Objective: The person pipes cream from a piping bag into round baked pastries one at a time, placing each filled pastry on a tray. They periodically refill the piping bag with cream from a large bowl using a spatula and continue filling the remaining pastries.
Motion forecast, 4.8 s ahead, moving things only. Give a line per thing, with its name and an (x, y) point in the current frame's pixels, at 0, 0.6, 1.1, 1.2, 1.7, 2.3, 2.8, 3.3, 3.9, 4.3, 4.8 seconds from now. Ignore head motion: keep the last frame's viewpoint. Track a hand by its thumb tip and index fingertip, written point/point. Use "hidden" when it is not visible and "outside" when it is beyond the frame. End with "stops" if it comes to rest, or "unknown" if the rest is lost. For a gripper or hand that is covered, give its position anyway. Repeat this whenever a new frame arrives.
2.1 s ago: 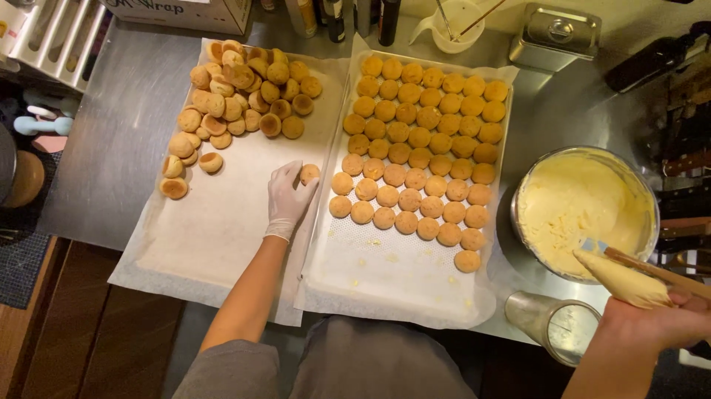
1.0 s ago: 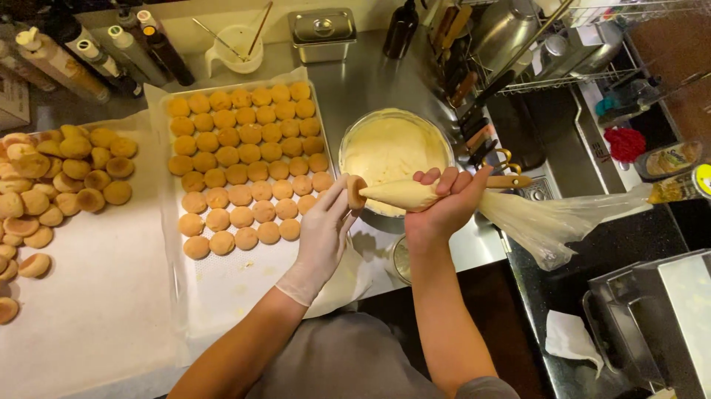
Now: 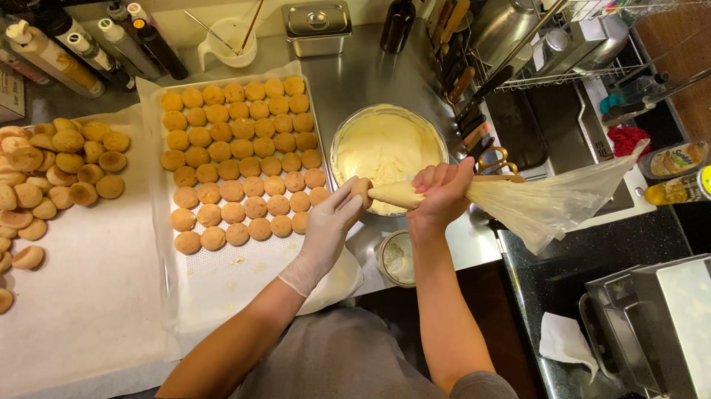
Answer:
clear plastic piping bag: (480, 194) (477, 196) (480, 199) (481, 201) (493, 209) (516, 219) (502, 213) (442, 198) (451, 210) (458, 200) (466, 208)
round baked pastry: (361, 193) (360, 194) (363, 194) (363, 194) (362, 200) (373, 219) (305, 250) (307, 243) (307, 243) (307, 243) hidden
round baked pastry: (110, 186) (110, 186) (110, 186) (110, 186) (110, 186) (110, 186) (110, 186) (110, 186) (121, 181) (125, 187) (323, 196)
left hand: (357, 198)/(357, 179) (355, 198)/(357, 181) (362, 204)/(357, 182) (366, 205)/(358, 181) (368, 203)/(366, 192) (370, 229)/(377, 212) (314, 249)/(291, 244) (156, 209)/(151, 204) (131, 182)/(118, 178) (130, 183)/(124, 180) (306, 197)/(317, 182)
right hand: (472, 156)/(449, 191) (469, 159)/(449, 192) (472, 164)/(453, 193) (474, 166)/(454, 192) (487, 177)/(465, 201) (512, 189)/(490, 204) (497, 183)/(477, 204) (493, 177)/(473, 200) (474, 181)/(458, 200) (449, 169)/(432, 194) (464, 168)/(431, 196)

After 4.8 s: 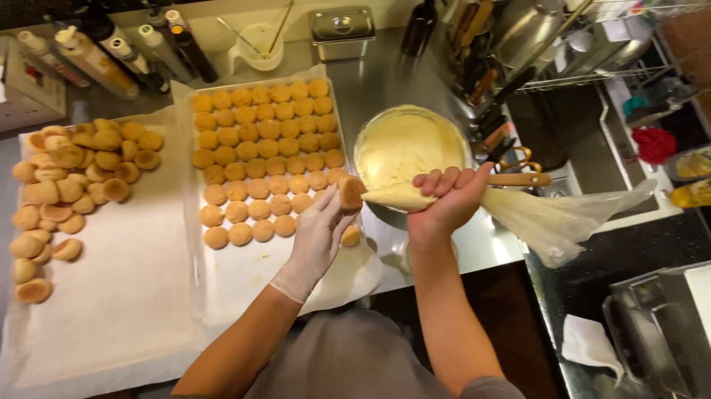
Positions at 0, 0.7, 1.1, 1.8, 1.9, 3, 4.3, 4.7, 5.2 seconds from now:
clear plastic piping bag: (494, 204) (498, 204) (489, 204) (486, 205) (485, 206) (536, 220) (562, 239) (548, 265) (476, 260)
round baked pastry: (351, 193) (379, 194) (379, 197) (377, 198) (377, 197) (397, 203) (310, 245) stops
left hand: (335, 194)/(344, 180) (368, 195)/(379, 186) (369, 198)/(378, 189) (372, 205)/(372, 189) (376, 209)/(370, 188) (401, 212)/(395, 187) (314, 258)/(309, 241) (333, 256)/(321, 236) (334, 256)/(327, 236)
right hand: (492, 165)/(459, 193) (491, 160)/(460, 190) (477, 159)/(454, 193) (469, 162)/(455, 194) (469, 162)/(454, 195) (530, 183)/(506, 197) (568, 207)/(535, 235) (548, 226)/(521, 261) (451, 246)/(448, 254)

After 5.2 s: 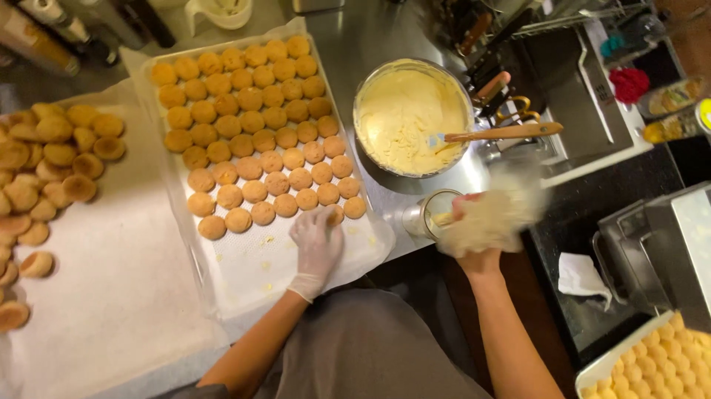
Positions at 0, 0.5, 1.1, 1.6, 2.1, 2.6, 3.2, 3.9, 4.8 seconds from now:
clear plastic piping bag: (491, 213) (464, 210) (500, 221) (504, 208) (480, 197) (495, 219) (438, 222) (391, 204) (437, 215)
wooden-handled spatula: (494, 134) (494, 134) (494, 134) (494, 134) (494, 134) (494, 134) (494, 134) (494, 134) (484, 123)
left hand: (341, 229)/(332, 209) (444, 221)/(441, 207) (469, 216)/(454, 208) (445, 228)/(445, 220) (445, 240)/(441, 230) (452, 240)/(448, 234) (398, 234)/(404, 226) (351, 233)/(358, 223) (449, 227)/(425, 209)
right hand: (465, 202)/(461, 210) (453, 230)/(450, 203) (558, 228)/(545, 205) (551, 182)/(543, 177) (538, 146)/(526, 154) (548, 163)/(532, 164) (485, 196)/(480, 194) (429, 193)/(424, 194) (485, 120)/(512, 115)

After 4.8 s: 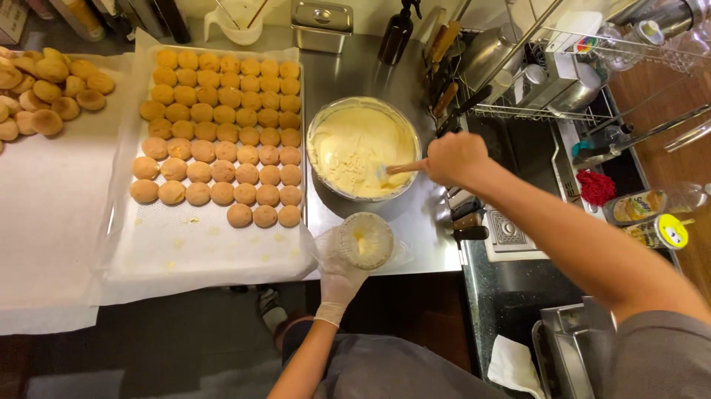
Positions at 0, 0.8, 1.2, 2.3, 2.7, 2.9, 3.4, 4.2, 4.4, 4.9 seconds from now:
clear plastic piping bag: (362, 242) (365, 240) (364, 240) (365, 232) (368, 230) (371, 227) (379, 222) (346, 212) (351, 220) (384, 235)
wooden-handled spatula: (420, 166) (394, 175) (404, 152) (465, 151) (440, 134) (437, 142) (416, 173) (432, 148) (432, 162) (415, 217)
tall clear cup: (358, 244) (358, 242) (358, 242) (371, 239) (373, 230) (374, 222) (386, 209) (358, 212) (365, 225) (419, 240)
left hand: (371, 257)/(352, 233) (377, 261)/(356, 231) (374, 259)/(352, 231) (376, 255)/(357, 225) (378, 251)/(352, 218) (379, 243)/(364, 211) (392, 238)/(380, 200) (362, 237)/(331, 204) (369, 234)/(343, 203) (403, 247)/(376, 208)
right hand: (419, 161)/(448, 166) (414, 167)/(443, 185) (416, 159)/(435, 183) (489, 157)/(494, 154) (446, 133)/(467, 132) (446, 144)/(460, 141) (426, 175)/(432, 181) (465, 149)/(462, 154) (466, 143)/(466, 141) (416, 202)/(426, 196)

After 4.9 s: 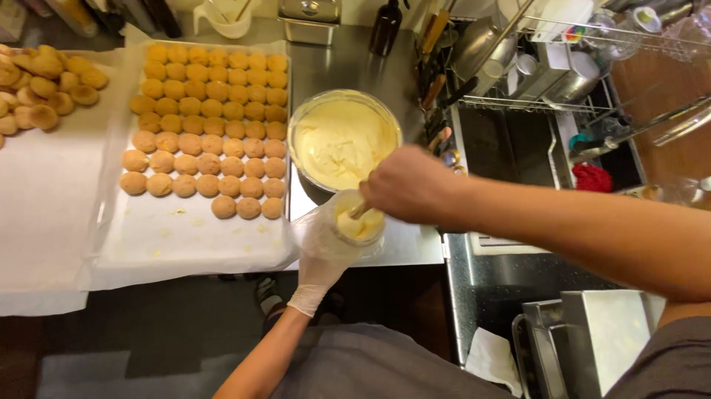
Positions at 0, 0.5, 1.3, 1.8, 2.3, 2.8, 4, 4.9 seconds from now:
clear plastic piping bag: (351, 225) (331, 223) (349, 210) (333, 200) (334, 211) (331, 210) (335, 201) (323, 204)
wooden-handled spatula: (364, 206) (373, 215) (392, 170) (401, 154) (398, 166) (353, 201) (397, 163) (352, 170)
tall clear cup: (351, 227) (330, 231) (349, 218) (332, 209) (331, 219) (331, 219) (333, 209) (320, 208)
left hand: (370, 237)/(343, 199) (354, 258)/(324, 217) (359, 226)/(345, 192) (349, 226)/(320, 189) (351, 223)/(324, 189) (360, 240)/(327, 199) (351, 222)/(323, 185) (343, 224)/(319, 191)
right hand: (381, 194)/(392, 187) (403, 203)/(409, 198) (401, 164)/(411, 173) (426, 157)/(426, 167) (431, 147)/(444, 142) (379, 189)/(381, 183) (412, 165)/(419, 179) (371, 161)/(379, 152)

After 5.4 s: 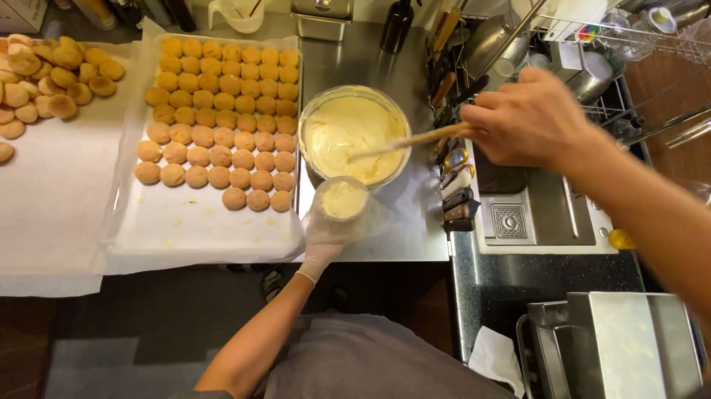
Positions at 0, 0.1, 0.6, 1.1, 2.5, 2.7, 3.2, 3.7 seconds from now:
clear plastic piping bag: (343, 204) (346, 211) (344, 213) (342, 211) (302, 94) (326, 101) (358, 86) (354, 98)
wooden-handled spatula: (424, 137) (413, 138) (395, 162) stops
left hand: (359, 230)/(331, 196) (359, 230)/(339, 199) (316, 254)/(315, 236) (293, 216)/(302, 222) (350, 66)/(314, 30) (371, 88)/(354, 53) (376, 60)/(378, 11) (375, 57)/(372, 54)
right hand: (460, 136)/(479, 127) (430, 140)/(453, 135) (452, 167)/(423, 189) (391, 220)/(379, 220) (393, 82)/(386, 48) (340, 108)/(352, 86) (369, 65)/(356, 68) (375, 73)/(364, 68)

